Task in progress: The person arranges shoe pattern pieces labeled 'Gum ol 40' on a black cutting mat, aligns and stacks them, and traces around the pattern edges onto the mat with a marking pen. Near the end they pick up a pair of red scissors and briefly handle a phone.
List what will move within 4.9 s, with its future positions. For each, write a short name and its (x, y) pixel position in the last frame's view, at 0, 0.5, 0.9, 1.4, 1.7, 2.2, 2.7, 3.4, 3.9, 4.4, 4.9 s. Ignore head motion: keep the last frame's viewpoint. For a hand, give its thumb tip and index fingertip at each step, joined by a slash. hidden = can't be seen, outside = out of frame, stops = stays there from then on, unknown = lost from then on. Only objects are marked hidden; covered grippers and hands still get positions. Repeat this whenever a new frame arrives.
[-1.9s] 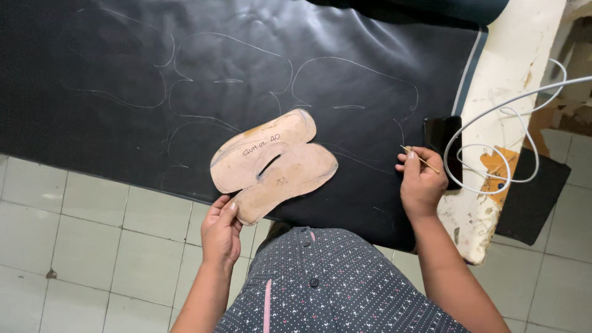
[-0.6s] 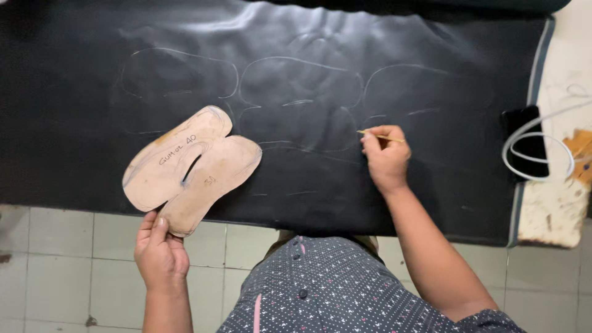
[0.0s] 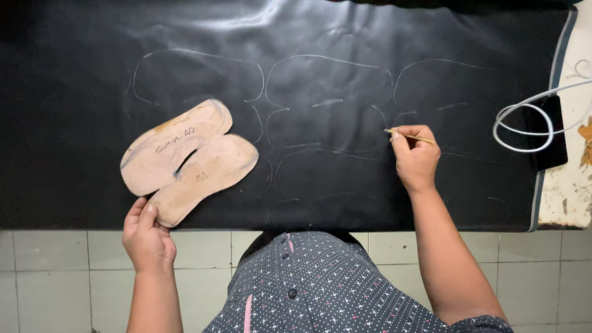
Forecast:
tan shoe pattern labeled 'Gum-ol 40': (189, 162) (184, 174) (186, 173) (141, 167) (102, 170) (110, 169) (82, 182) (80, 180) (82, 182) (86, 182) (32, 188)
thin gold marking pen: (410, 136) (414, 105) (411, 104) (305, 100) (320, 91) (327, 94) (321, 142) (217, 104) (184, 86) (193, 118) (203, 141)
left hand: (149, 206)/(145, 198) (133, 211)/(140, 208) (136, 211)/(141, 208) (84, 200)/(80, 194) (35, 193)/(34, 189) (42, 187)/(40, 186) (7, 199)/(7, 197) (5, 194)/(5, 194) (6, 195)/(4, 195) (11, 195)/(13, 195) outside
right hand: (398, 134)/(400, 133) (399, 99)/(405, 99) (397, 99)/(401, 98) (293, 99)/(296, 97) (307, 86)/(312, 87) (314, 88)/(318, 88) (308, 136)/(314, 136) (205, 105)/(209, 103) (172, 86)/(176, 84) (181, 116)/(187, 115) (193, 135)/(197, 134)

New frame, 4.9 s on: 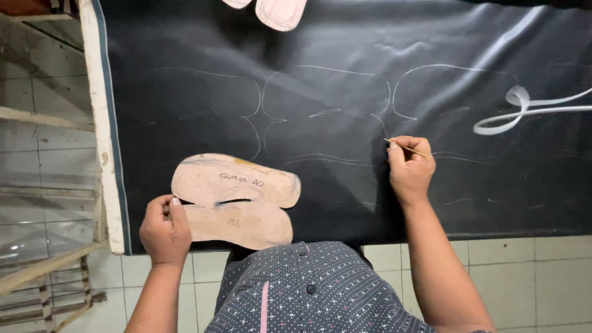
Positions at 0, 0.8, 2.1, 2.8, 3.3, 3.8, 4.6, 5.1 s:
tan shoe pattern labeled 'Gum-ol 40': (236, 200) (230, 201) (225, 202) (255, 175) (302, 176) (295, 204) (392, 145) (398, 144)
thin gold marking pen: (407, 149) (284, 104) (280, 139) (439, 179) (496, 174) (478, 198) outside outside
roll of black leather sheet with blue backing: (444, 120) (444, 120) (444, 120) (444, 120) (442, 116) (427, 129) (396, 124) (404, 141)
left hand: (175, 200)/(171, 198) (180, 201)/(174, 194) (180, 202)/(174, 196) (209, 185)/(205, 176) (252, 189)/(232, 162) (248, 213)/(235, 189) (365, 168)/(336, 143) (367, 180)/(343, 158)
right hand: (395, 144)/(399, 142) (272, 104)/(276, 101) (272, 140)/(272, 137) (433, 183)/(439, 169) (490, 175)/(517, 164) (474, 199)/(500, 187) (534, 205)/(533, 197) outside

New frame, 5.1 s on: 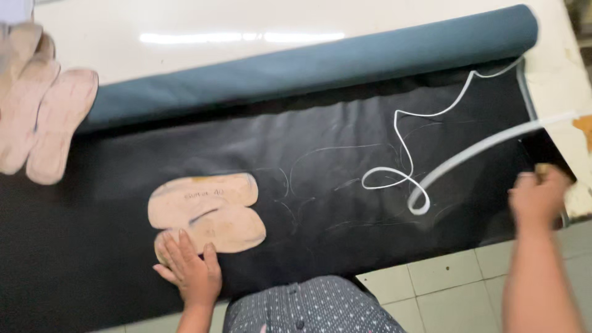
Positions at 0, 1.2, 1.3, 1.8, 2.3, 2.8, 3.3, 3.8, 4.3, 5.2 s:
black smartphone: (546, 155) (337, 237) (325, 239) (330, 244) (333, 249) (336, 248) (337, 250) (337, 252) (339, 254) (297, 248)
stack of pinkish shoe patterns: (37, 106) (37, 106) (37, 106) (37, 106) (23, 95) (6, 95) outside (18, 69) outside outside
roll of black leather sheet with blue backing: (240, 190) (240, 190) (240, 190) (240, 190) (240, 190) (240, 190) (240, 190) (240, 190) (240, 190) (241, 152)
left hand: (212, 247)/(180, 232) (19, 160)/(7, 168) outside (4, 106)/outside outside outside outside outside outside (94, 23)/outside
right hand: (524, 172)/(535, 167) (344, 247)/(347, 241) (335, 249)/(339, 244) (342, 253)/(355, 257) (347, 260)/(358, 262) (353, 260)/(361, 264) (352, 261)/(361, 266) (350, 262)/(362, 270) (352, 264)/(363, 271) (316, 263)/(325, 262)

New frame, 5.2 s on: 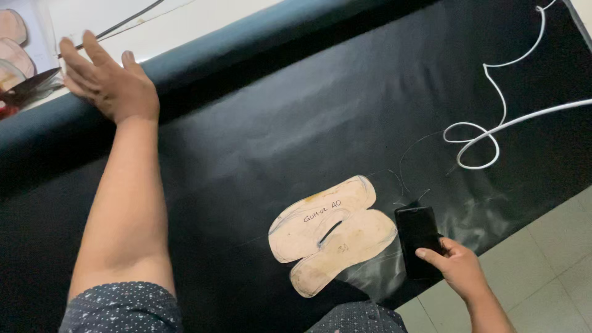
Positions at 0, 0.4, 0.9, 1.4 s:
black smartphone: (419, 242) (419, 242) (420, 227) (426, 215)
left hand: (136, 60)/(104, 31) (175, 82)/(154, 45) (243, 264)/(225, 243) (265, 298)/(240, 277)
right hand: (422, 251)/(424, 247) (420, 250)/(422, 246) (421, 233)/(426, 234) (427, 222)/(438, 230)

